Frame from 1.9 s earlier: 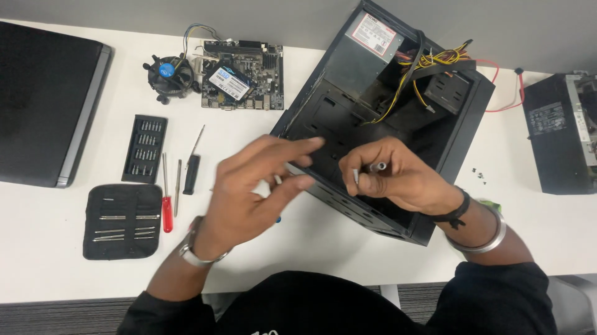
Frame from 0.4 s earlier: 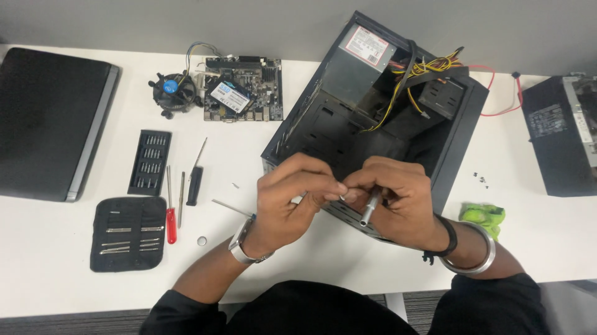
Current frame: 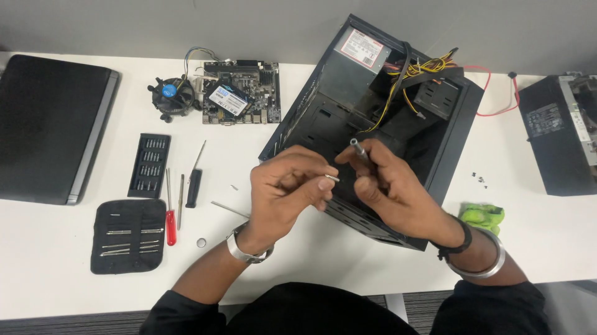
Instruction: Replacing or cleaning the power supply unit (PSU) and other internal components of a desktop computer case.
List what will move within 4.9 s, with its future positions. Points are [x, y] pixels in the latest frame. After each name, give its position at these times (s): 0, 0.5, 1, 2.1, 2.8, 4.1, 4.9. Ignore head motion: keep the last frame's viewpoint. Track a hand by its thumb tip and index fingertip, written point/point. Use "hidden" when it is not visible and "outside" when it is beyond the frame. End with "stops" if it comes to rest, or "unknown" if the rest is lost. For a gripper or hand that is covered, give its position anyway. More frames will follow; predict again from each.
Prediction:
black open computer case: [373, 132] [373, 132] [373, 132] [373, 132] [373, 124] [364, 130] [358, 129]
silver precision screwdriver handle: [362, 154] [357, 180] [354, 180] [346, 172] [330, 99] [338, 74] [334, 59]
small silver screwdriver bit: [331, 178] [327, 171] [328, 166] [357, 135] [346, 79] [344, 52] [343, 42]
left hand: [326, 180]/[331, 172] [321, 172]/[327, 167] [322, 168]/[327, 163] [349, 142]/[355, 121] [333, 103]/[335, 108] [333, 70]/[334, 86] [326, 67]/[324, 62]
right hand: [353, 183]/[345, 170] [354, 182]/[345, 188] [354, 183]/[345, 194] [351, 164]/[336, 163] [415, 64]/[441, 31] [406, 75]/[439, 71] [400, 76]/[428, 65]

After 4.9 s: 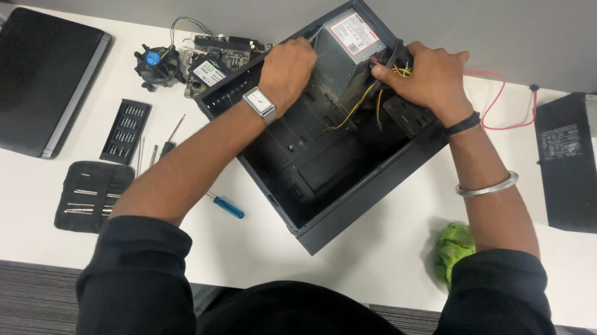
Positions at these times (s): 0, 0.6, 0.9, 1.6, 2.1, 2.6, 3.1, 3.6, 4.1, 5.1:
silver precision screwdriver handle: [309, 48] [320, 41] [322, 41] [319, 35] stops
left hand: [300, 56]/[298, 50] [312, 45]/[300, 48] [317, 45]/[305, 50] [323, 31]/[314, 49] [325, 34]/[314, 50] [320, 42]/[310, 45] [324, 34]/[317, 47] [323, 30]/[318, 48] [310, 44]/[304, 36] [324, 33]/[314, 46]
right hand: [372, 74]/[408, 67] [338, 66]/[385, 22] [344, 59]/[382, 18] [344, 59]/[379, 19] [342, 56]/[378, 8] [345, 57]/[381, 13] [343, 59]/[378, 17] [343, 60]/[375, 11] [343, 57]/[374, 9] [343, 59]/[365, 21]

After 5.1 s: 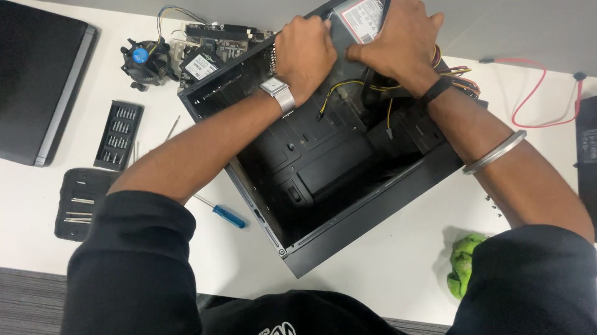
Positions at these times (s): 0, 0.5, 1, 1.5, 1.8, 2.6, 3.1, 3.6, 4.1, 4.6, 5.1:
black open computer case: [328, 132] [328, 128] [329, 126] [328, 129] [327, 128] [374, 132] [389, 124] stops
silver precision screwdriver handle: [325, 23] [325, 20] [326, 22] [324, 24] [325, 18] [339, 81] [334, 116] [328, 96] [309, 63] [319, 48] [316, 43]
small silver screwdriver bit: hidden hidden hidden hidden hidden hidden [328, 68] [320, 71] [306, 42] hidden hidden
left hand: [329, 23]/[318, 38] [332, 24]/[321, 35] [315, 32]/[309, 24] [324, 50]/[322, 41] [328, 19]/[318, 23] [345, 52]/[351, 69] [333, 93]/[347, 97] [307, 41]/[310, 49] [310, 16]/outside outside outside
right hand: [351, 53]/[377, 7] [353, 51]/[378, 15] [354, 51]/[385, 5] [354, 51]/[385, 1] [356, 51]/[380, 13] [354, 54]/outside [352, 62]/[370, 45] [330, 94]/[313, 104] [316, 61]/[300, 74] [321, 43]/[305, 58] [320, 42]/[302, 58]

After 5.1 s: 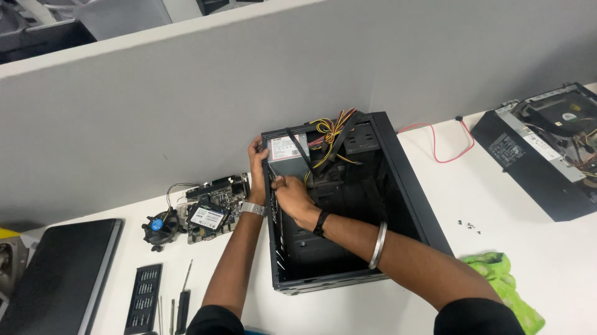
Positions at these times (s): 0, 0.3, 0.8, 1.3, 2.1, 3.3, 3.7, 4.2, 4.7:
right hand: [278, 177]/[271, 190] [278, 178]/[272, 191] [276, 180]/[272, 195] [274, 180]/[276, 191] [276, 183]/[279, 193] [276, 176]/[276, 189] [272, 177]/[269, 191] [274, 183]/[278, 193] [277, 190]/[279, 185]

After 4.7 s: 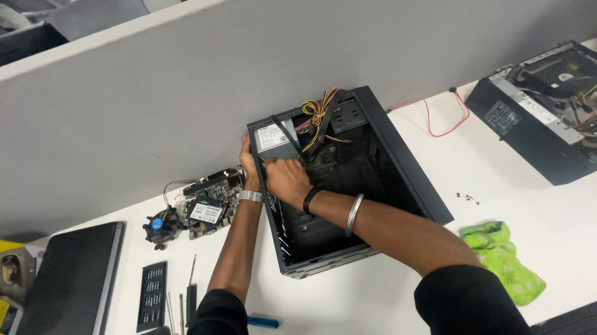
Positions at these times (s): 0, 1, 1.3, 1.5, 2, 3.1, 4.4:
right hand: [270, 172]/[272, 167] [277, 167]/[279, 158] [269, 163]/[276, 162] [267, 160]/[265, 172] [264, 164]/[263, 173] [262, 165]/[263, 174] [265, 171]/[271, 177]

